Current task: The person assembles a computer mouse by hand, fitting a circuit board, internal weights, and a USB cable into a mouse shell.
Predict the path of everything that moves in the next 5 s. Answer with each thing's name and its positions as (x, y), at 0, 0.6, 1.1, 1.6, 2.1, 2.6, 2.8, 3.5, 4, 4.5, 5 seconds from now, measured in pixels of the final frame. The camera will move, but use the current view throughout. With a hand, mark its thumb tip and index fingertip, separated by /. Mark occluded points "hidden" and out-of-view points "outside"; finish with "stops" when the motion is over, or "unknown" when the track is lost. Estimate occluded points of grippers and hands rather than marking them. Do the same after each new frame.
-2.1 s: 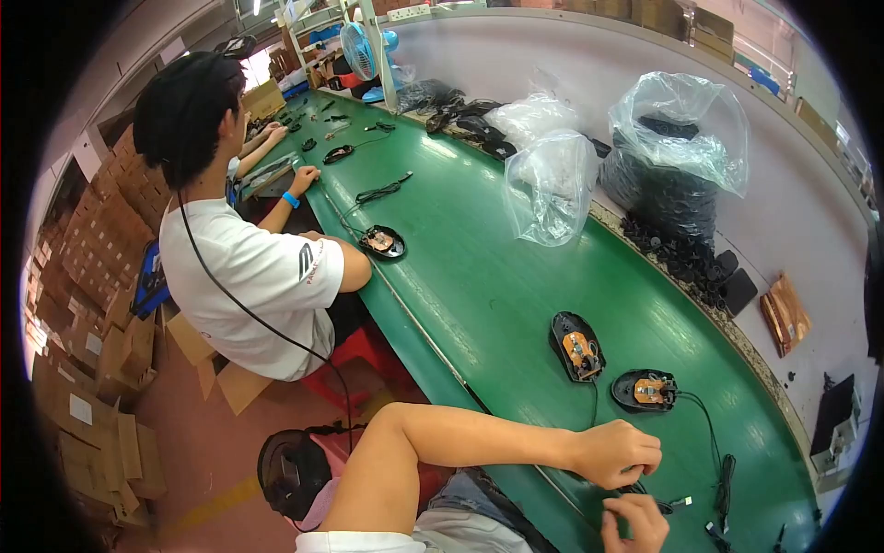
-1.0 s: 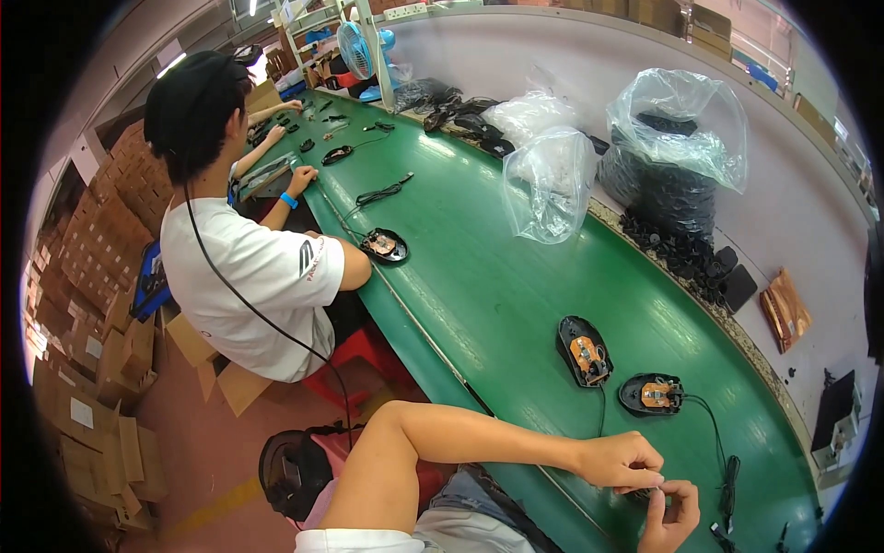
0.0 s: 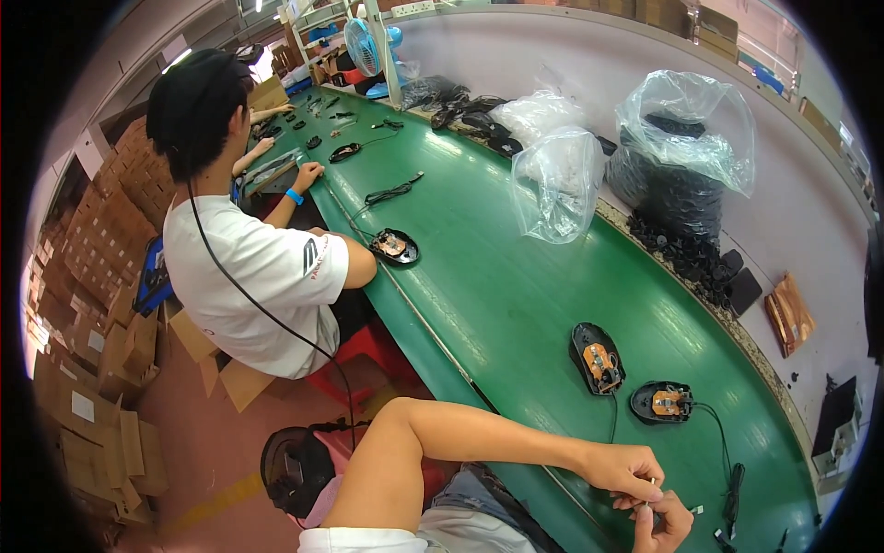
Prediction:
left hand: (653, 499)/(629, 505) (655, 498)/(628, 500) (653, 506)/(626, 507) (661, 479)/(632, 479) (639, 499)/(623, 487) (640, 503)/(622, 495) (652, 492)/(635, 491) stops

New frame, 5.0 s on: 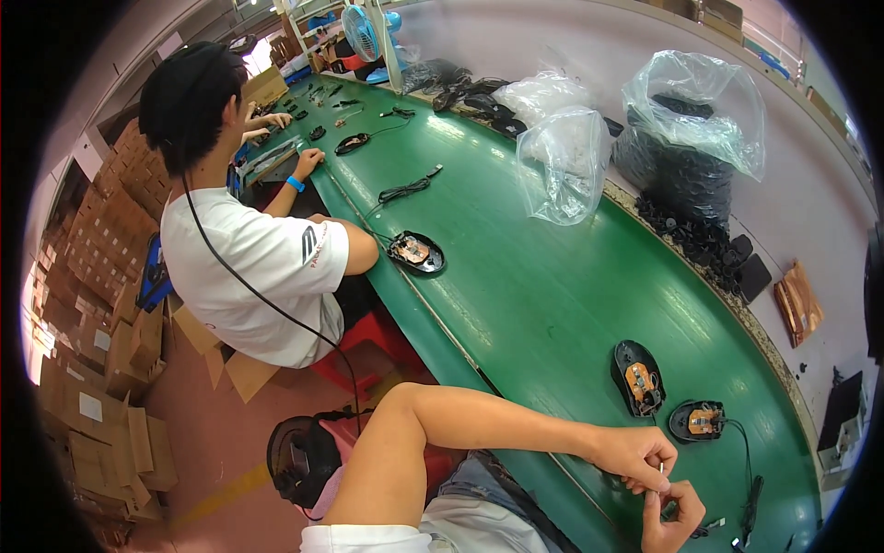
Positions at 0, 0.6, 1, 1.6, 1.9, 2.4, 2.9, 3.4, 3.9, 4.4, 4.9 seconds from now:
small clear plastic strip: (662, 469) (664, 483) (666, 494) hidden hidden hidden hidden hidden hidden hidden hidden
left hand: (660, 491)/(649, 486) (664, 487)/(640, 487) (665, 487)/(631, 494) (661, 494)/(623, 499) (662, 496)/(627, 500) (663, 494)/(626, 496) (668, 487)/(634, 494) (657, 496)/(626, 497) (663, 496)/(628, 501) (669, 483)/(637, 486) (665, 488)/(630, 485)
right hand: (652, 489)/(655, 492) (662, 486)/(664, 486) (654, 488)/(655, 492) (643, 490)/(646, 504) (645, 490)/(649, 509) (647, 492)/(650, 508) (652, 491)/(650, 505) (649, 492)/(649, 507) (649, 499)/(645, 505) (657, 494)/(648, 496) (650, 493)/(644, 494)

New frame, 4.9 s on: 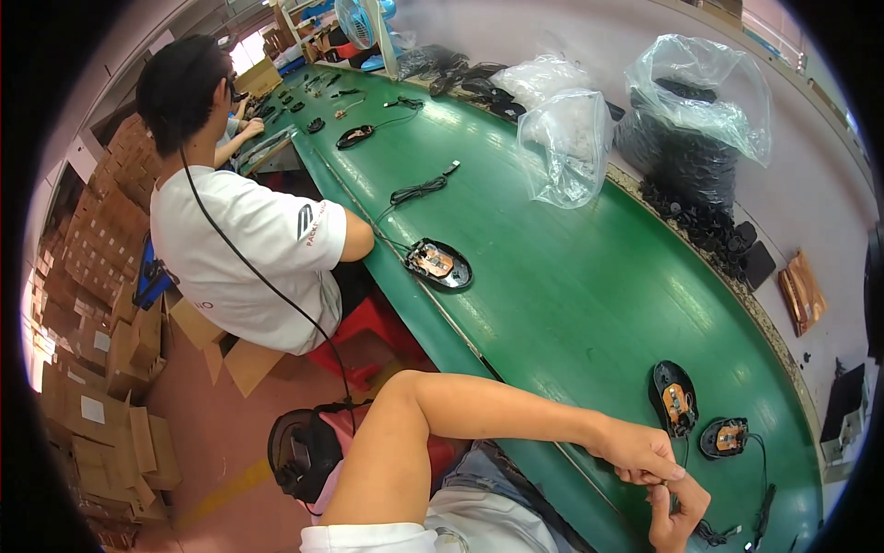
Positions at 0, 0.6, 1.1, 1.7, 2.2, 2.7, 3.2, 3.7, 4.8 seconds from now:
open black mouse base with circuit board and USB cable: (438, 264) (438, 264) (438, 264) (438, 264) (483, 289) (595, 366) (609, 366) stops
small clear plastic strip: hidden hidden (659, 503) hidden hidden (564, 507) stops
left hand: (673, 480)/(638, 477) (666, 488)/(629, 487) (669, 479)/(637, 486) (437, 287)/(438, 257) (466, 320)/(478, 271) (591, 337)/(592, 338) (581, 202)/(558, 217) (623, 267)/(600, 277) (653, 304)/(638, 298)
right hand: (657, 485)/(651, 486) (648, 487)/(647, 493) (654, 508)/(663, 519) (580, 504)/(592, 513) (570, 511)/(587, 515) (605, 511)/(616, 514) (696, 364)/(704, 380) (713, 277)/(722, 259) (709, 281)/(705, 262)

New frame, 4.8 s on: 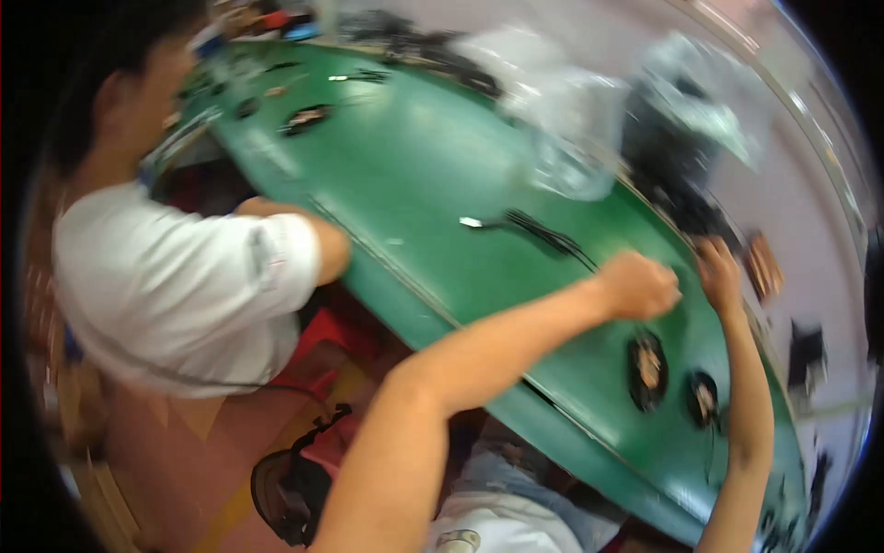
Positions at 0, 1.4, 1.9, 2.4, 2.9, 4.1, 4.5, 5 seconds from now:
open black mouse base with circuit board and USB cable: (646, 369) (649, 406) (652, 409) (647, 412) (646, 410) (647, 412) (650, 416) (654, 423)
left hand: (668, 297)/(650, 289) (626, 397)/(649, 371) (626, 406)/(650, 378) (622, 401)/(648, 376) (624, 404)/(649, 376) (644, 378)/(640, 374) (648, 385)/(643, 384) (652, 420)/(640, 419)
right hand: (698, 262)/(696, 245) (661, 404)/(675, 384) (661, 402)/(674, 380) (657, 402)/(668, 384) (644, 400)/(655, 381) (655, 517)/(653, 477) (601, 541)/(595, 519) outside

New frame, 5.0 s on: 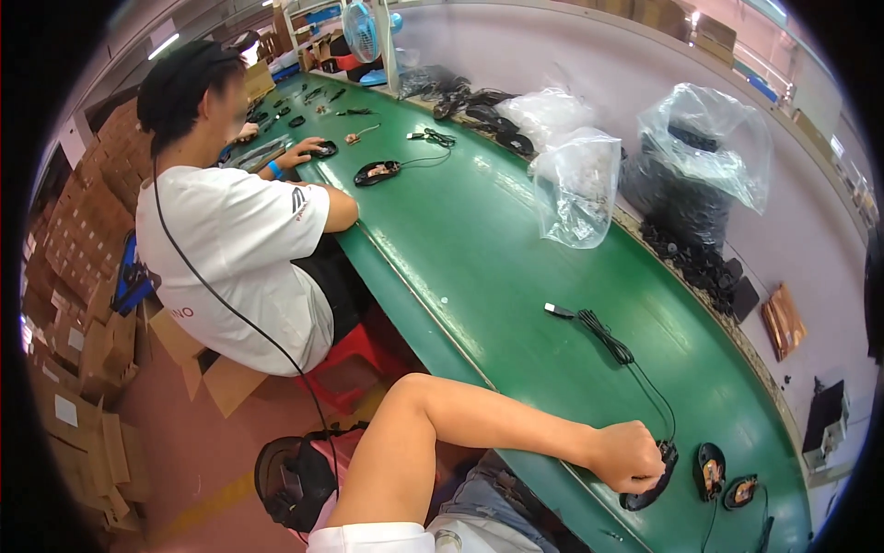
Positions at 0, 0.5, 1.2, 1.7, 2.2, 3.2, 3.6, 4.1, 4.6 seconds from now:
open black mouse base with circuit board and USB cable: (649, 478) (651, 479) (654, 482) (666, 484) stops
left hand: (650, 476)/(637, 473) (649, 489)/(636, 484) (653, 472)/(642, 468) (642, 461)/(624, 457) (646, 442)/(628, 438) unknown
right hand: outside (582, 549)/outside (568, 543)/(572, 543) (649, 481)/(657, 481) (732, 330)/(740, 315) (580, 552)/(592, 531) (570, 536)/(581, 526) (570, 522)/(583, 514) (561, 521)/(576, 510)

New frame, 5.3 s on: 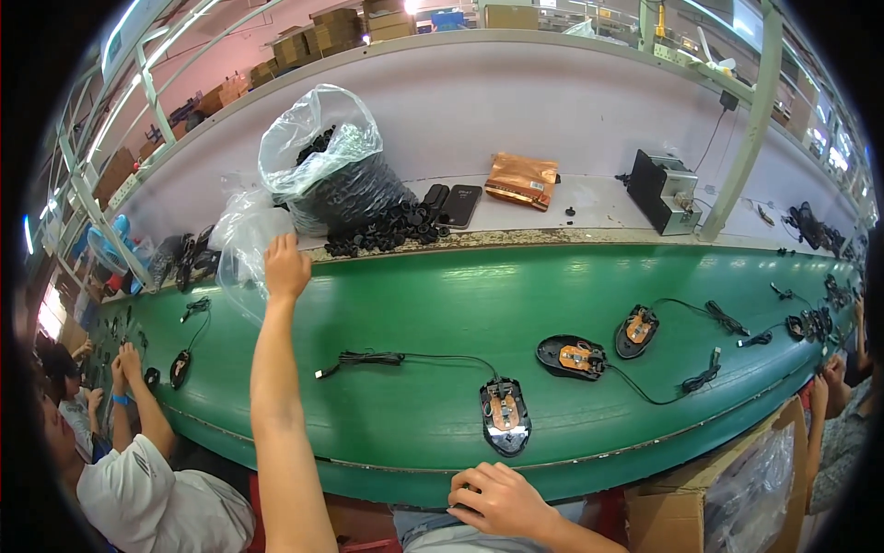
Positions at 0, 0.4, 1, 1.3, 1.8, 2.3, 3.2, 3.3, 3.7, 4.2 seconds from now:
left hand: (300, 256)/(296, 243) (242, 308)/(227, 293) (191, 371)/(171, 375) (190, 376)/(169, 378) (202, 388)/(191, 389) (215, 377)/(218, 387) (214, 377)/(219, 389) (216, 375)/(220, 387) (214, 379)/(220, 391) (213, 388)/(225, 396)
right hand: (454, 505)/(459, 500) (460, 499)/(460, 492) (474, 504)/(474, 494) (491, 496)/(494, 491) (515, 487)/(539, 499) (516, 495)/(540, 507) (269, 486)/(241, 525) (268, 488)/(241, 523) (284, 484)/(240, 507) (286, 466)/(230, 478)

